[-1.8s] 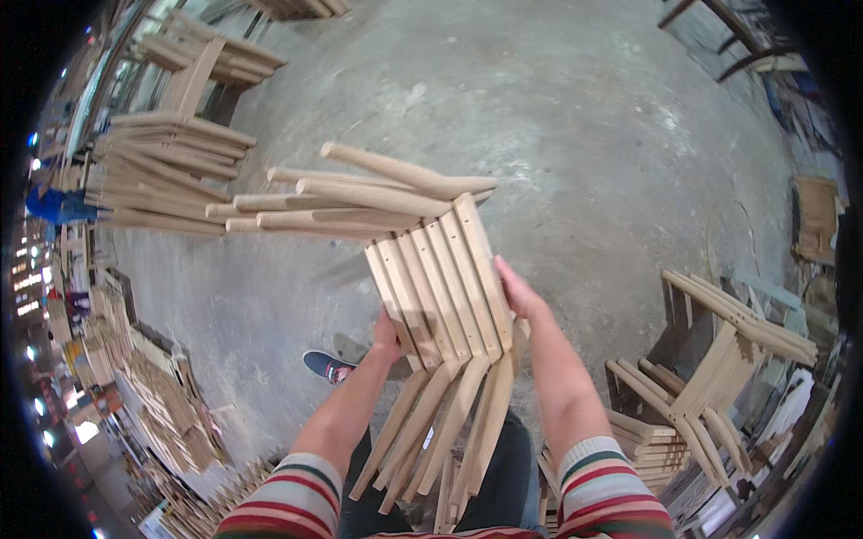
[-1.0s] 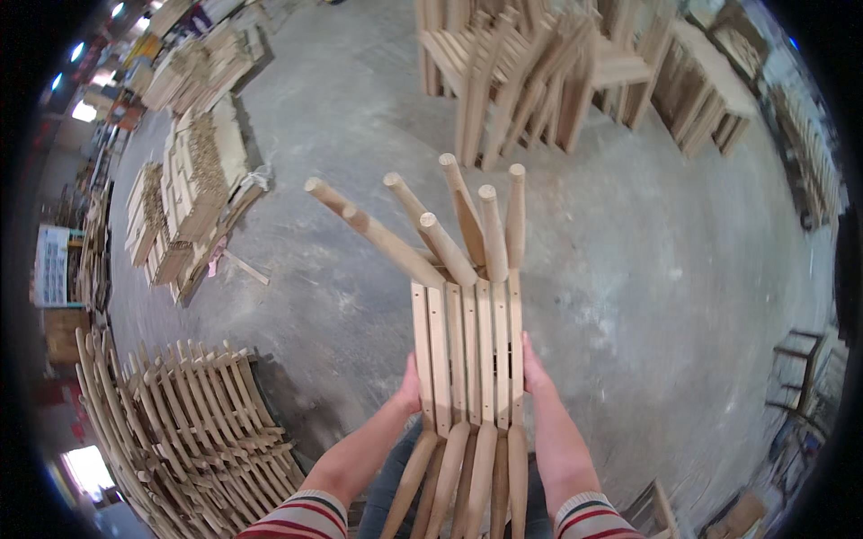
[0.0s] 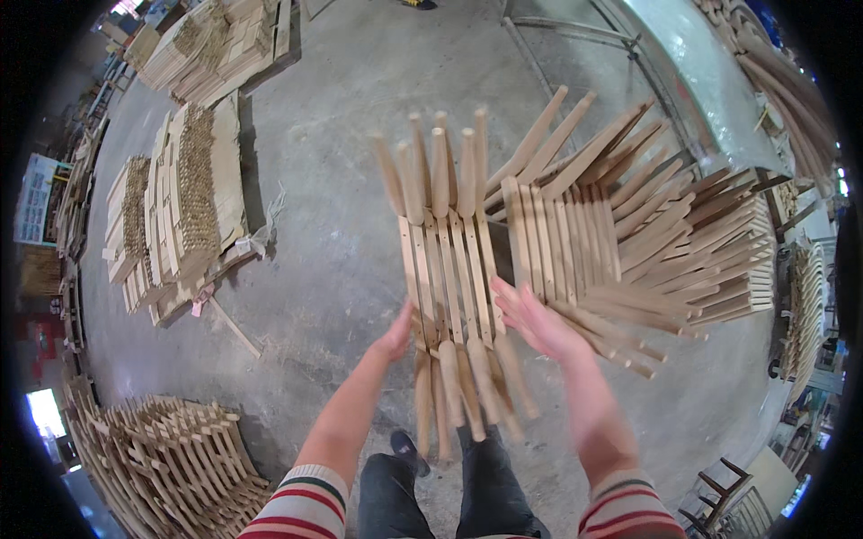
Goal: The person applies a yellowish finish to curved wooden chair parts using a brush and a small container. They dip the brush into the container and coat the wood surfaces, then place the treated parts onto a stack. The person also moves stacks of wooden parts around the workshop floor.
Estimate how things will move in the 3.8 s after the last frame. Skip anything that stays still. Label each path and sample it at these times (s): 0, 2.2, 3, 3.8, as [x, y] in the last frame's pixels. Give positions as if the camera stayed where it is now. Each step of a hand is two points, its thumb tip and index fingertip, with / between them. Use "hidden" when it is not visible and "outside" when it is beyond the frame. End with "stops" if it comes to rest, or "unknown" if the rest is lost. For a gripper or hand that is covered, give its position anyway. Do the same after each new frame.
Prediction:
bundle of wooden chair side frames: [450, 280] [549, 284] stops
left hand: [416, 298]/[426, 304] outside/[567, 538] [690, 486]/[684, 481] [792, 391]/[789, 388]
right hand: [530, 293]/[501, 289] outside [704, 527]/[702, 525] [733, 472]/[728, 473]

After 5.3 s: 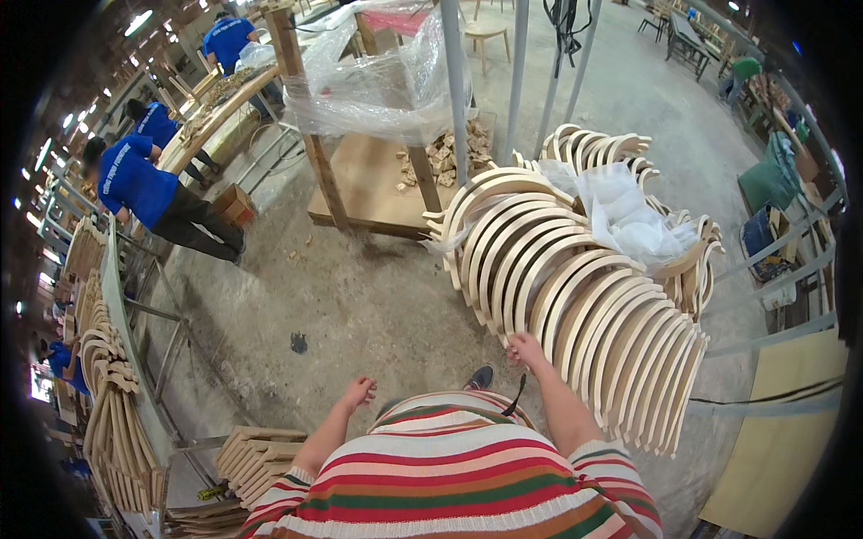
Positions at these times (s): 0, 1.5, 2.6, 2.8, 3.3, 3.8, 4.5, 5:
stack of curved wooden backrests: [496, 226] [496, 226] [507, 215] [507, 212] [509, 210] [497, 218] [491, 221] [493, 223]
small white foam sheet: [442, 243] [397, 197] [466, 191] stops
left hand: [382, 372]/[382, 375] [432, 141]/[431, 144] [463, 200]/[467, 217] [468, 196]/[474, 221] [475, 190]/[487, 212] [469, 198]/[482, 218] [448, 207]/[465, 221] [446, 207]/[463, 229]
right hand: [513, 336]/[511, 340] [511, 234]/[509, 236] [514, 234]/[513, 244] [504, 231]/[518, 245] [495, 235]/[523, 246] [508, 245]/[510, 245] [485, 245]/[520, 245] [487, 254]/[501, 254]

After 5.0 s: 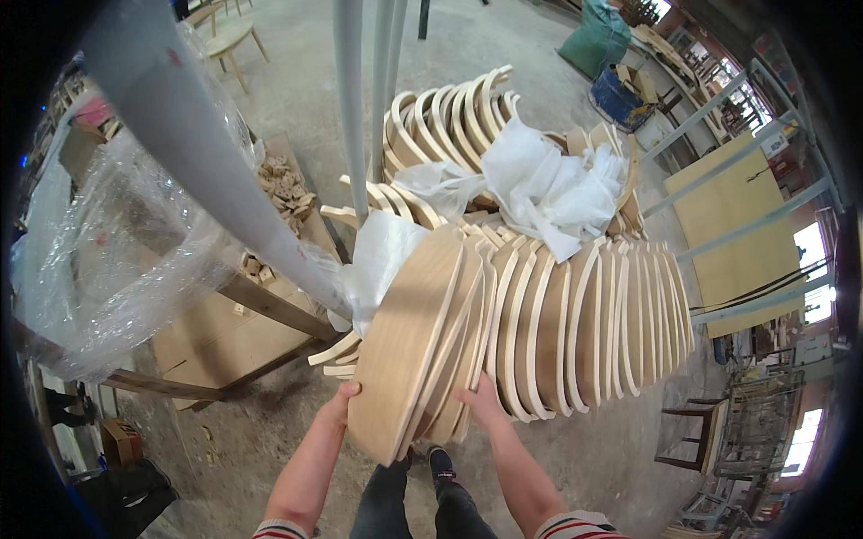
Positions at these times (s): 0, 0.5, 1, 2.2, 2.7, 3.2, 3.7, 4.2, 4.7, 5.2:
stack of curved wooden backrests: [421, 344] outside hidden hidden hidden hidden hidden hidden hidden hidden
left hand: [355, 386]/[386, 375] outside unknown
right hand: [451, 390]/[457, 368] [445, 538]/[433, 510] outside unknown

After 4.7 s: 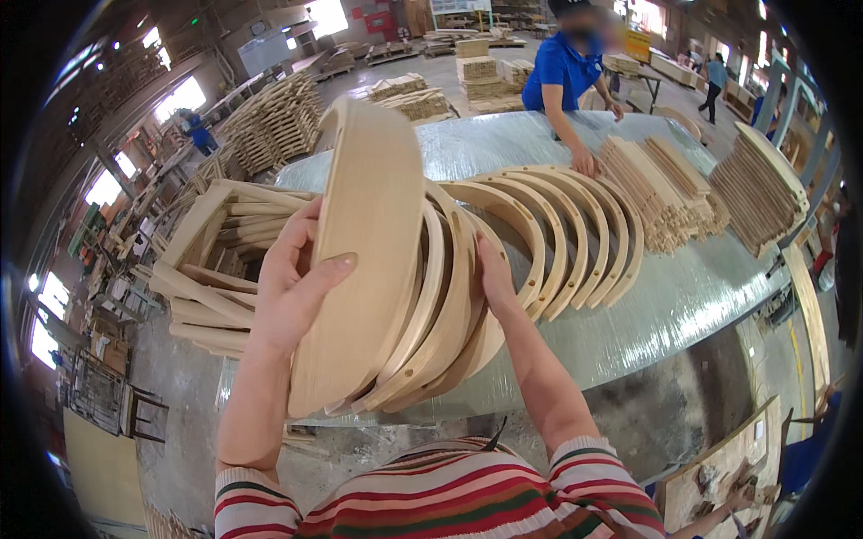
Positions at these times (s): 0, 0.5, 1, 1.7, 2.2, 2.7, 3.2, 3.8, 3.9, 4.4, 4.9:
stack of curved wooden backrests: [361, 263] [387, 286] [373, 294] [318, 339] stops
single curved wooden backrest: [458, 290] [501, 282] [478, 262] hidden hidden hidden hidden hidden hidden hidden hidden
left hand: [350, 261]/[343, 237] [485, 289]/[466, 240] [339, 319]/[311, 292] [364, 485]/[336, 465] outside outside outside outside outside outside outside
right hand: [480, 241]/[477, 229] [504, 250]/[504, 234] [501, 260]/[497, 244] [317, 366]/[318, 330] outside/[214, 534] outside outside outside outside outside outside

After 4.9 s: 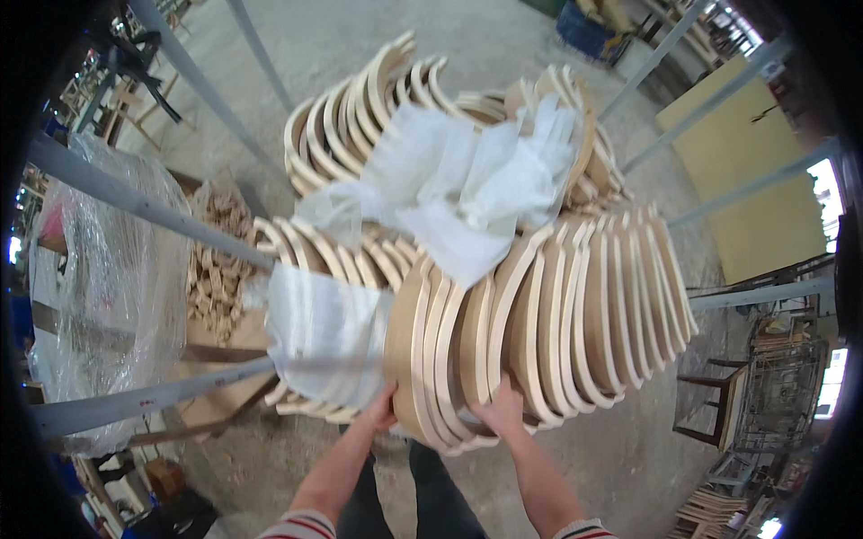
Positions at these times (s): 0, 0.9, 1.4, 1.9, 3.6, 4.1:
stack of curved wooden backrests: [448, 344] outside outside hidden hidden hidden
left hand: [394, 378]/[411, 379] outside unknown
right hand: [472, 398]/[496, 371] outside/[471, 521] outside unknown

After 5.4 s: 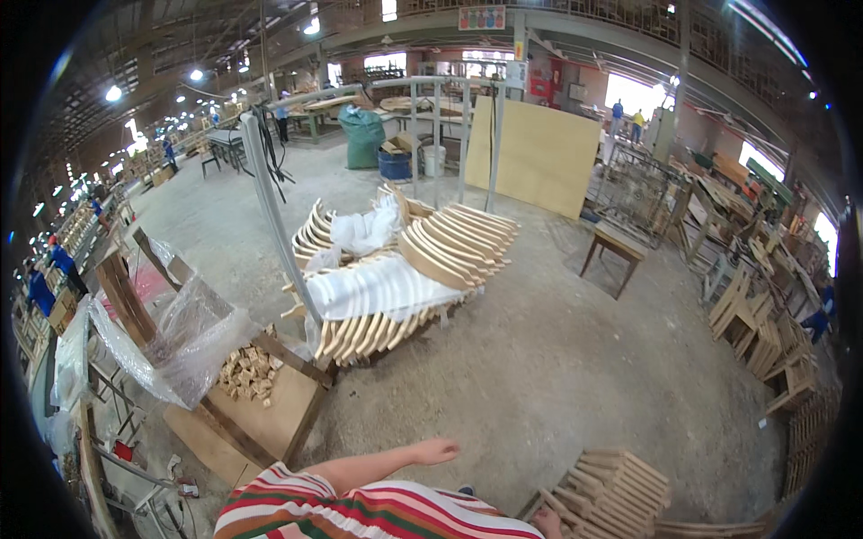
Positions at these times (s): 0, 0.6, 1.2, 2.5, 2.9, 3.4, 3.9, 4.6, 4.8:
stack of curved wooden backrests: [434, 253] [434, 253] [434, 253] [423, 254] [423, 252] [423, 245] [424, 229] [485, 290] [485, 344]
left hand: [457, 459]/[458, 453] [376, 404]/[374, 409] [393, 303]/[396, 311] [415, 282]/[423, 291] [418, 279]/[426, 287] [420, 268]/[428, 279] [403, 253]/[416, 261] [475, 283]/[491, 307] [496, 338]/[509, 367]
right hand: [530, 512]/[532, 512] [497, 403]/[498, 397] [466, 315]/[469, 304] [446, 270]/[448, 265] [447, 265]/[447, 262] [448, 256]/[445, 255] [450, 245]/[448, 250] [464, 369]/[487, 389] [361, 469]/[391, 514]

